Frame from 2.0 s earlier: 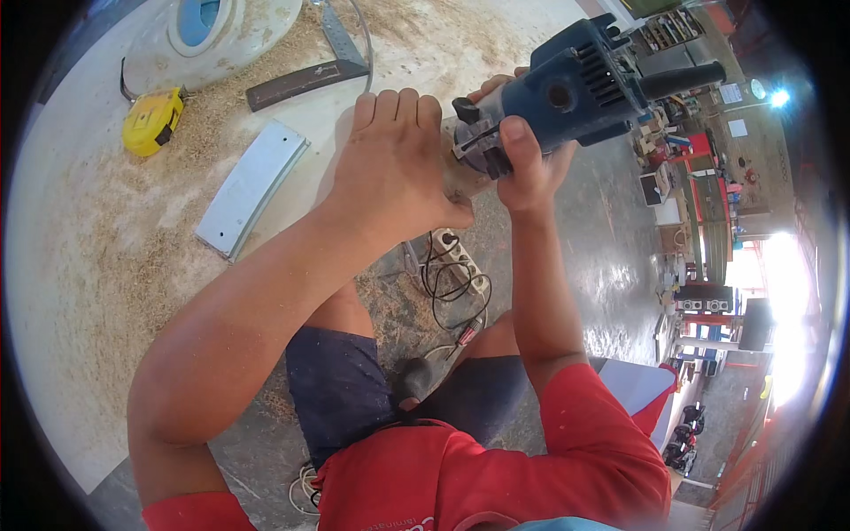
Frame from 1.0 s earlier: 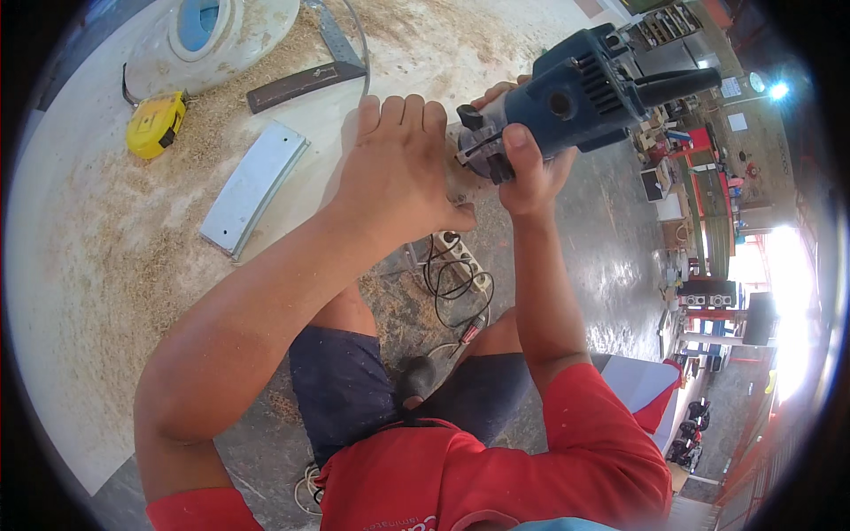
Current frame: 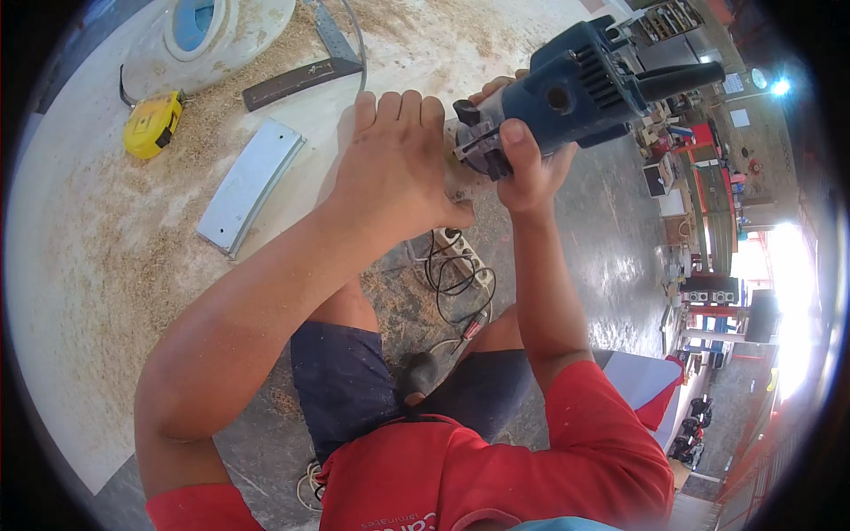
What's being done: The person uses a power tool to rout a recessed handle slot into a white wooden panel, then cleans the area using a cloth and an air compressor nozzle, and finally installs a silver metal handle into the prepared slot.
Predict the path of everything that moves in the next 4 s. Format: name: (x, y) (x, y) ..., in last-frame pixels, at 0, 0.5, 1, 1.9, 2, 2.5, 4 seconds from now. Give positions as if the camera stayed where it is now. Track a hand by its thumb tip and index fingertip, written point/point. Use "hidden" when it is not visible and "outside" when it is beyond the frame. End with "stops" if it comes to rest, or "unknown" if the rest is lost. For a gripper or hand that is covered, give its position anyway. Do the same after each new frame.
left hand: (457, 208)/(429, 126) (456, 207)/(429, 124) (458, 208)/(426, 123) (457, 205)/(427, 123) (458, 203)/(428, 120) (445, 192)/(427, 120) (445, 199)/(423, 116)

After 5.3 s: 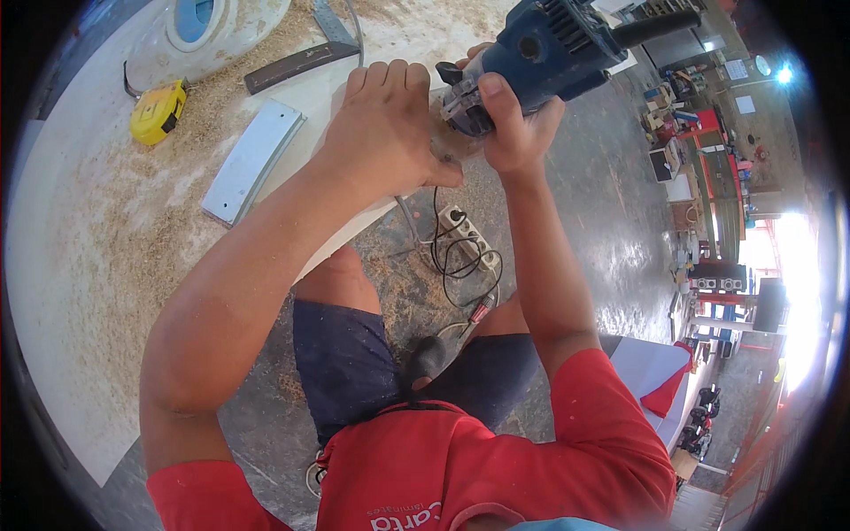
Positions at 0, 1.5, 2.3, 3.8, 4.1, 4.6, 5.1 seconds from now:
blue corded trim router: (534, 57) (525, 47) (527, 48) (524, 43) (523, 44) (529, 47) (545, 71)
left hand: (444, 170)/(417, 91) (433, 155)/(411, 85) (436, 151)/(411, 77) (437, 151)/(408, 74) (432, 151)/(404, 81) (435, 153)/(409, 78) (444, 169)/(421, 100)
right hand: (491, 76)/(488, 50) (479, 70)/(475, 47) (482, 68)/(484, 41) (475, 65)/(475, 42) (476, 62)/(474, 38) (476, 70)/(480, 41) (497, 93)/(498, 54)

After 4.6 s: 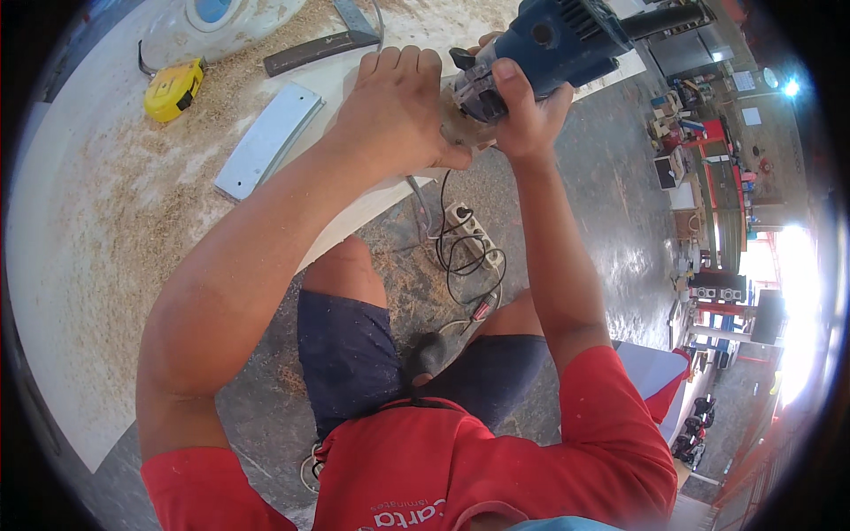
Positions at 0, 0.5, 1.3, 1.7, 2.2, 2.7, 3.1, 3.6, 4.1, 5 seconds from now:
blue corded trim router: (547, 46) (562, 70) (566, 73) (550, 58) (539, 42) (551, 43) (655, 58) (705, 150) (698, 199) (576, 26)
left hand: (450, 145)/(428, 71) (458, 162)/(438, 93) (459, 165)/(443, 94) (448, 152)/(431, 83) (443, 140)/(423, 75) (452, 152)/(425, 72) (459, 164)/(442, 69) (457, 156)/(458, 106) (587, 150)/(597, 90) (520, 119)/(478, 29)
right hand: (496, 65)/(500, 38) (517, 88)/(517, 51) (513, 93)/(524, 57) (508, 72)/(502, 50) (488, 58)/(498, 37) (504, 54)/(510, 33) (668, 49)/(636, 24) (701, 169)/(665, 132) (686, 247)/(672, 193) (551, 35)/(557, 18)

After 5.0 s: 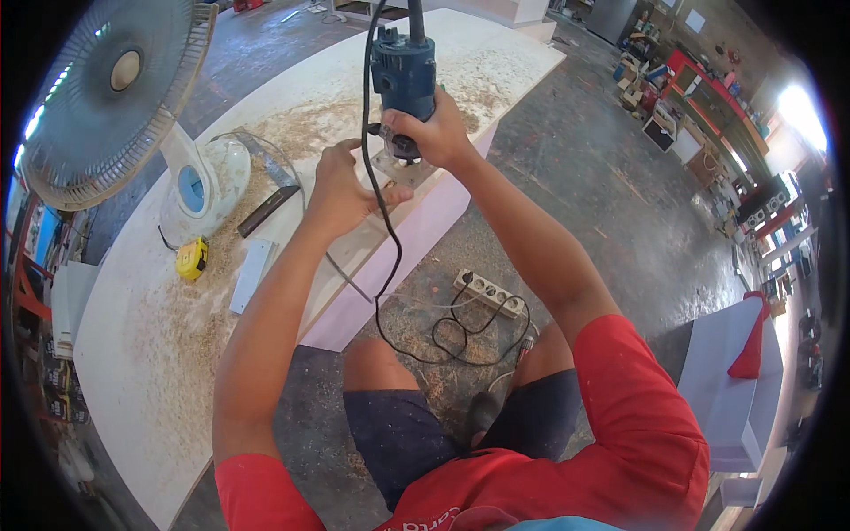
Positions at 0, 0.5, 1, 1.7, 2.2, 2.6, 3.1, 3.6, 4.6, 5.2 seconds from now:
blue corded trim router: (405, 96) (413, 102) (422, 103) (432, 107) (436, 107) (440, 107) (436, 105) (439, 106) (440, 108) (445, 109)
left hand: (410, 192)/(357, 142) (418, 196)/(373, 166) (422, 190)/(376, 166) (429, 197)/(383, 171) (434, 201)/(384, 171) (437, 202)/(387, 171) (432, 199)/(385, 171) (436, 201)/(388, 171) (436, 201)/(387, 171) (443, 204)/(391, 174)
right hand: (384, 121)/(396, 97) (396, 128)/(402, 109) (402, 127)/(408, 108) (410, 132)/(412, 115) (414, 133)/(414, 114) (421, 132)/(417, 115) (419, 130)/(412, 117) (417, 135)/(417, 116) (417, 136)/(417, 119) (426, 134)/(419, 119)

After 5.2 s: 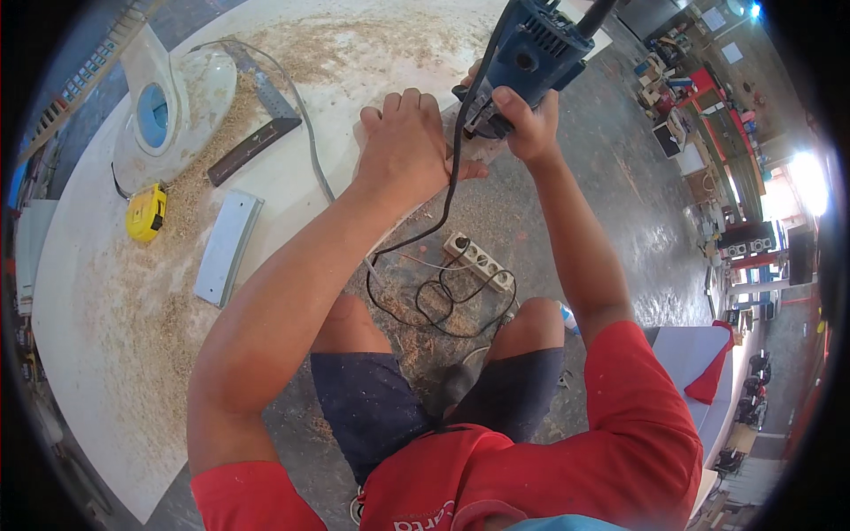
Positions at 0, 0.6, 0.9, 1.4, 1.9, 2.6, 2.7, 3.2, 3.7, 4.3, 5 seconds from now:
left hand: (485, 176)/(423, 122) (483, 174)/(428, 120) (485, 174)/(428, 121) (486, 173)/(429, 119) (475, 173)/(427, 120) (482, 172)/(430, 119) (482, 170)/(431, 116) (471, 165)/(422, 114) stops

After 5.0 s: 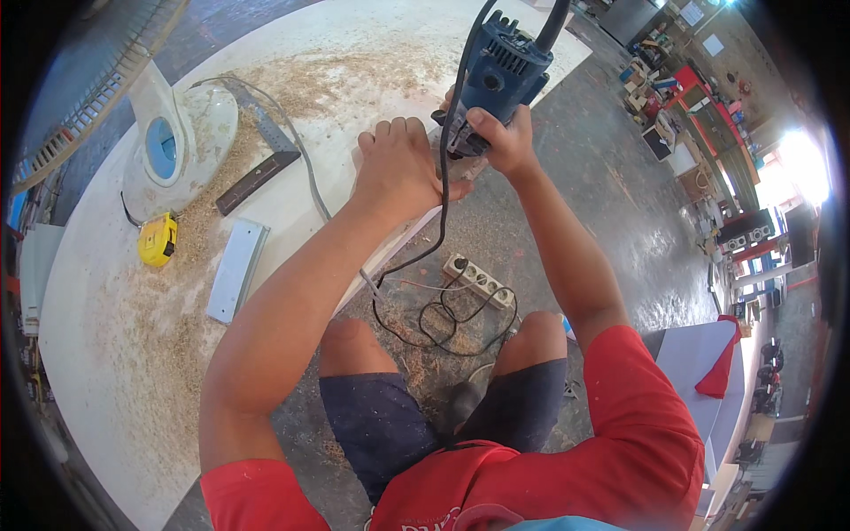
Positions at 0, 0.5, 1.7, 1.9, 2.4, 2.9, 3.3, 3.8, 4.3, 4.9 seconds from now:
blue corded trim router: (498, 86) (495, 83) (504, 89) (500, 87) (484, 77) (480, 73) (479, 73) (482, 73) (476, 72) (471, 76)
left hand: (463, 186)/(415, 142) (463, 186)/(414, 144) (471, 190)/(423, 143) (464, 189)/(418, 145) (449, 177)/(406, 138) (447, 176)/(403, 135) (450, 178)/(402, 139) (452, 175)/(403, 135) (448, 171)/(401, 137) (442, 166)/(409, 140)
right hand: (471, 113)/(461, 81) (470, 111)/(457, 87) (479, 117)/(464, 88) (473, 113)/(460, 90) (458, 102)/(449, 83) (456, 99)/(445, 80) (453, 99)/(444, 80) (458, 100)/(446, 80) (451, 98)/(443, 78) (445, 103)/(443, 76)

